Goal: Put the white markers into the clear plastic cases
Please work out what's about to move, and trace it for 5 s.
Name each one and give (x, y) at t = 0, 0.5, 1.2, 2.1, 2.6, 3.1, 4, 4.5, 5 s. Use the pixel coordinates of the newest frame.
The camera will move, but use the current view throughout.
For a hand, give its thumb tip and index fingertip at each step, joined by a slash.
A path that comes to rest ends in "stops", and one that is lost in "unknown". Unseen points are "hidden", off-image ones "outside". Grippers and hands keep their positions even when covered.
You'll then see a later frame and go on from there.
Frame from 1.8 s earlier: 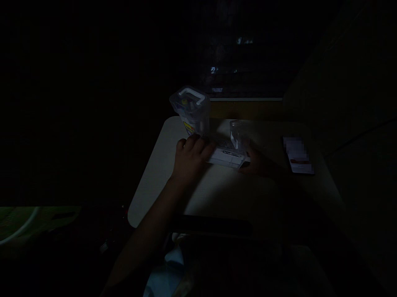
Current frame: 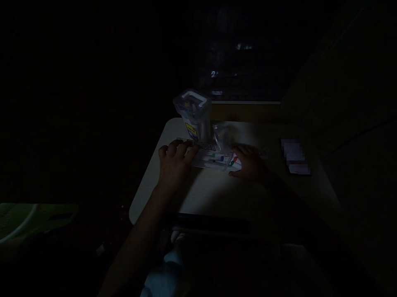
clear plastic marker case with hinged lid: (202, 155) (195, 157) (176, 163) (155, 164) (186, 160) (251, 128) (261, 112) (260, 115) (257, 111)
clear lid with white handle: (192, 101) (192, 101) (192, 101) (192, 101) (192, 101) (192, 101) (192, 101) (192, 103) (196, 109)
bunch of white markers: (228, 158) (227, 159) (224, 160) (224, 163) (237, 164) (223, 167) (227, 164) stops
left hand: (188, 156)/(199, 147) (180, 161)/(190, 148) (163, 171)/(172, 154) (141, 177)/(133, 156) (176, 174)/(162, 155) (231, 154)/(218, 132) (222, 152)/(227, 142) (203, 136)/(194, 121) (207, 145)/(198, 131)
right hand: (230, 174)/(230, 148) (235, 169)/(232, 149) (236, 170)/(235, 149) (232, 180)/(234, 149) (233, 182)/(235, 151) (233, 185)/(236, 155) (246, 129)/(246, 119) (250, 128)/(250, 124) (277, 123)/(275, 127)

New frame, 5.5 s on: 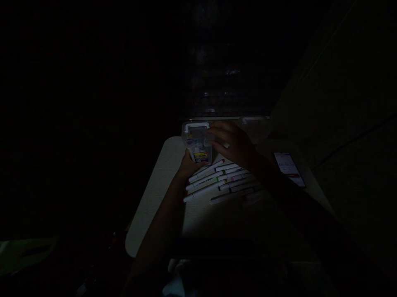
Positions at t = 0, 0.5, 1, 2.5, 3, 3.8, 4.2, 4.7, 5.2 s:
clear plastic marker case: (198, 144) (200, 145) (200, 148) (191, 147) (193, 146) (204, 157) (209, 156) (209, 157) (204, 158)
clear lid with white handle: (198, 131) (199, 132) (202, 116) hidden hidden hidden hidden hidden hidden
bunch of white markers: (198, 143) (197, 144) (197, 144) (192, 146) (195, 146) (209, 161) (215, 162) (220, 167) (222, 169)
left hand: (209, 164)/(197, 150) (208, 164)/(198, 150) (208, 166)/(198, 153) (201, 160)/(186, 147) (201, 159)/(185, 145) (202, 164)/(197, 149) (203, 164)/(202, 148) (199, 160)/(205, 152) (196, 163)/(200, 152)
right hand: (211, 142)/(204, 134) (200, 146)/(196, 123) (200, 123)/(204, 113) unknown

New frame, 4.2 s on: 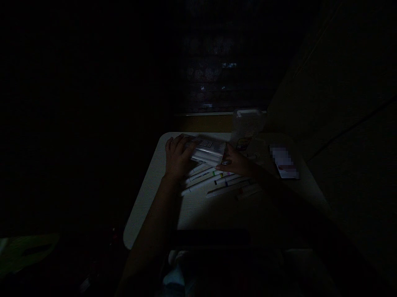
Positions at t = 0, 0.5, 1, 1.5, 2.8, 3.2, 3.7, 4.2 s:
clear plastic marker case: (205, 150) (204, 151) (199, 152) (195, 152) (195, 151) (191, 151) (205, 153) (212, 152)
bunch of white markers: (208, 154) (212, 158) (215, 160) (226, 161) (220, 160) (226, 163) (237, 168) (237, 168)
left hand: (199, 159)/(197, 142) (195, 154)/(200, 146) (192, 158)/(196, 146) (192, 160)/(190, 145) (191, 158)/(189, 145) (189, 157)/(185, 144) (198, 156)/(201, 145) (207, 156)/(207, 144)
right hand: (216, 170)/(216, 145) (218, 175)/(216, 147) (226, 170)/(221, 150) (242, 168)/(235, 160) (226, 159)/(218, 155) (237, 160)/(232, 158) (239, 155)/(236, 152) (223, 163)/(219, 160)

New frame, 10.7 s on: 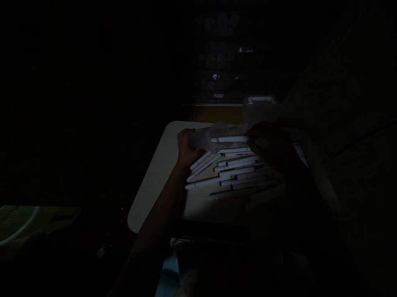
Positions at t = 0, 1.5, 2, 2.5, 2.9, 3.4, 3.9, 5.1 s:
white marker with blue end: (230, 139) (216, 139) stops
white marker with brown end: hidden (242, 155) (242, 154) (242, 154) (245, 149) (256, 143) (251, 133) (215, 142)
right hand: (248, 141)/(243, 139) (267, 148)/(262, 150) (260, 152)/(258, 153) (261, 150)/(258, 150) (265, 142)/(261, 142) (277, 132)/(272, 128) (277, 129)/(272, 125) (245, 142)/(240, 143)

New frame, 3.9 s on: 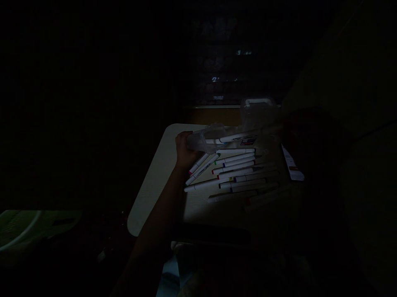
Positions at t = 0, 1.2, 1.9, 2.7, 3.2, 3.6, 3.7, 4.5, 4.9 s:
white marker with brown end: (248, 134) (214, 144) (214, 143) (214, 143) (214, 144) (214, 144) (214, 145) hidden hidden
white marker with green end: (235, 159) (235, 159) (235, 159) (235, 159) (233, 160) (243, 148) (254, 143) hidden hidden
right hand: (273, 130)/(269, 127) (242, 144)/(238, 145) (228, 164)/(223, 168) (229, 159)/(225, 161) (228, 163)/(224, 163) (236, 154)/(225, 148) (240, 152)/(230, 143) (252, 142)/(250, 136) (238, 147)/(231, 142)

